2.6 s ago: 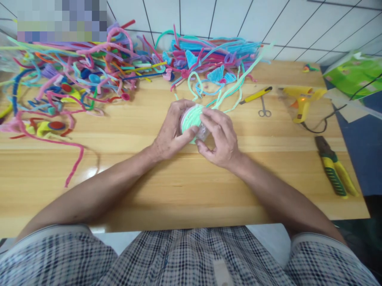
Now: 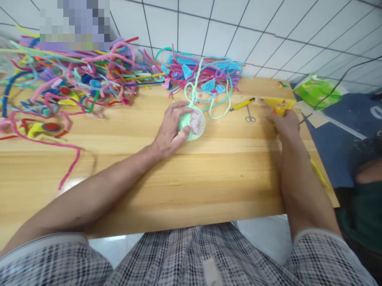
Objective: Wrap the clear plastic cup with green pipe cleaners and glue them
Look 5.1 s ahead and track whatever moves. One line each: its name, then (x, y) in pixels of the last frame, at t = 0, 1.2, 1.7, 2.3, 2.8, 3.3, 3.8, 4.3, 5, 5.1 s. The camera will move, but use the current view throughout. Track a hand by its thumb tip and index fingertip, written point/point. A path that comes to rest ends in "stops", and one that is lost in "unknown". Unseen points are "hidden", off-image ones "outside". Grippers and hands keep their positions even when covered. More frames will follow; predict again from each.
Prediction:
yellow hot glue gun: hidden (226, 114) (233, 112) (234, 111) (235, 111) (230, 112) (229, 112) (229, 113) (233, 110) (232, 110)
long light green pipe cleaner strand: (197, 81) (204, 89) (199, 84) (195, 79) (203, 65) (197, 59) stops
left hand: (190, 129)/(193, 112) (196, 133)/(192, 104) (191, 132)/(192, 110) (196, 136)/(196, 100) (194, 134)/(194, 102) (196, 139)/(191, 100) stops

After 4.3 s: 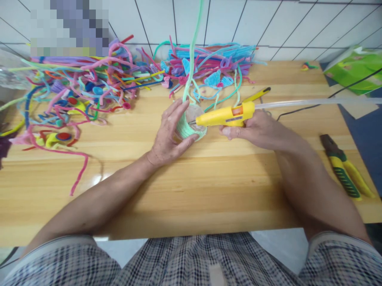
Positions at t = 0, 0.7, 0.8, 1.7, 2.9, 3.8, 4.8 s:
yellow hot glue gun: (229, 116) (232, 114) (231, 114) (232, 114) (238, 110) (308, 96) (293, 102)
long light green pipe cleaner strand: (193, 52) (193, 53) (193, 53) (193, 54) (196, 54) (200, 40) (193, 54)
right hand: (215, 134)/(222, 133) (217, 134)/(223, 133) (216, 132)/(225, 133) (218, 131)/(227, 133) (221, 128)/(229, 127) (296, 116)/(309, 115) (176, 96)/(184, 100)

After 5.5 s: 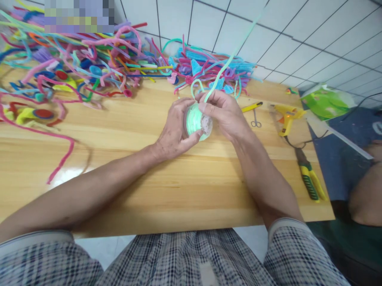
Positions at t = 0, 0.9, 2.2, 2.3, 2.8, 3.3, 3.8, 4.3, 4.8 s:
long light green pipe cleaner strand: (230, 61) (230, 62) (226, 68) (226, 68) (236, 73) (236, 72) (236, 74) (236, 75) (240, 79)
left hand: (203, 139)/(195, 102) (199, 135)/(198, 104) (198, 133)/(196, 106) (198, 134)/(196, 106) (198, 133)/(198, 106) (193, 131)/(196, 106) (194, 131)/(195, 106) (199, 138)/(199, 105) (197, 132)/(195, 110)
right hand: (195, 99)/(199, 103) (197, 117)/(200, 108) (195, 114)/(199, 108) (196, 113)/(200, 107) (195, 114)/(199, 105) (196, 115)/(198, 106) (194, 114)/(200, 107) (192, 114)/(199, 106) (196, 109)/(205, 110)

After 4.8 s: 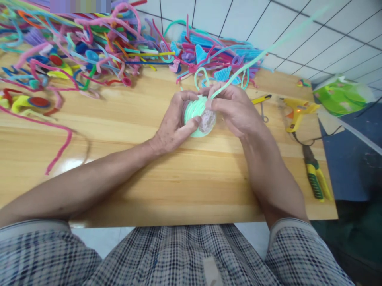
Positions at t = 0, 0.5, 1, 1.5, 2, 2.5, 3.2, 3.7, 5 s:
long light green pipe cleaner strand: (251, 64) (251, 56) (252, 56) (252, 57) (254, 53) (251, 55) (251, 56) (253, 58) (255, 58)
left hand: (200, 125)/(198, 100) (200, 126)/(198, 101) (196, 113)/(200, 99) (199, 120)/(205, 95) (200, 120)/(209, 96) (197, 119)/(206, 93) (197, 124)/(205, 94) (196, 127)/(201, 94) (196, 124)/(200, 95)

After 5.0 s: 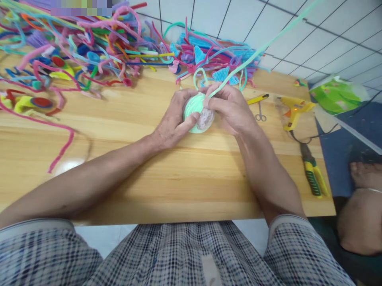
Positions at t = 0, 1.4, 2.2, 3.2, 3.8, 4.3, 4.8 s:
long light green pipe cleaner strand: (252, 58) (255, 68) (258, 69) (257, 67) (253, 71) (255, 69) (258, 68)
left hand: (196, 122)/(199, 94) (194, 112)/(195, 93) (190, 114)/(197, 94) (195, 105)/(197, 97) (198, 109)/(197, 95) (198, 119)/(195, 91) (197, 119)/(195, 92)

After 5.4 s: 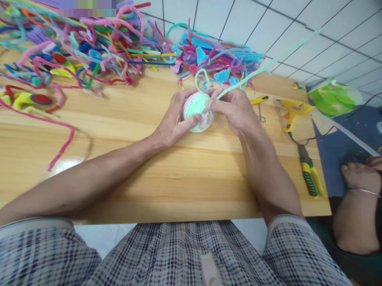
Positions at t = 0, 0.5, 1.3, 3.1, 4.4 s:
yellow hot glue gun: (295, 110) (295, 110) (295, 110) (296, 99) (240, 120)
long light green pipe cleaner strand: (258, 71) (259, 71) (260, 72) (245, 66) (248, 66)
left hand: (200, 122)/(197, 93) (199, 121)/(198, 93) (200, 123)/(197, 92) (198, 113)/(195, 92) (202, 114)/(199, 93)
right hand: (202, 104)/(213, 101) (204, 104)/(214, 101) (201, 101)/(214, 103) (280, 108)/(280, 108) (235, 125)/(234, 128)

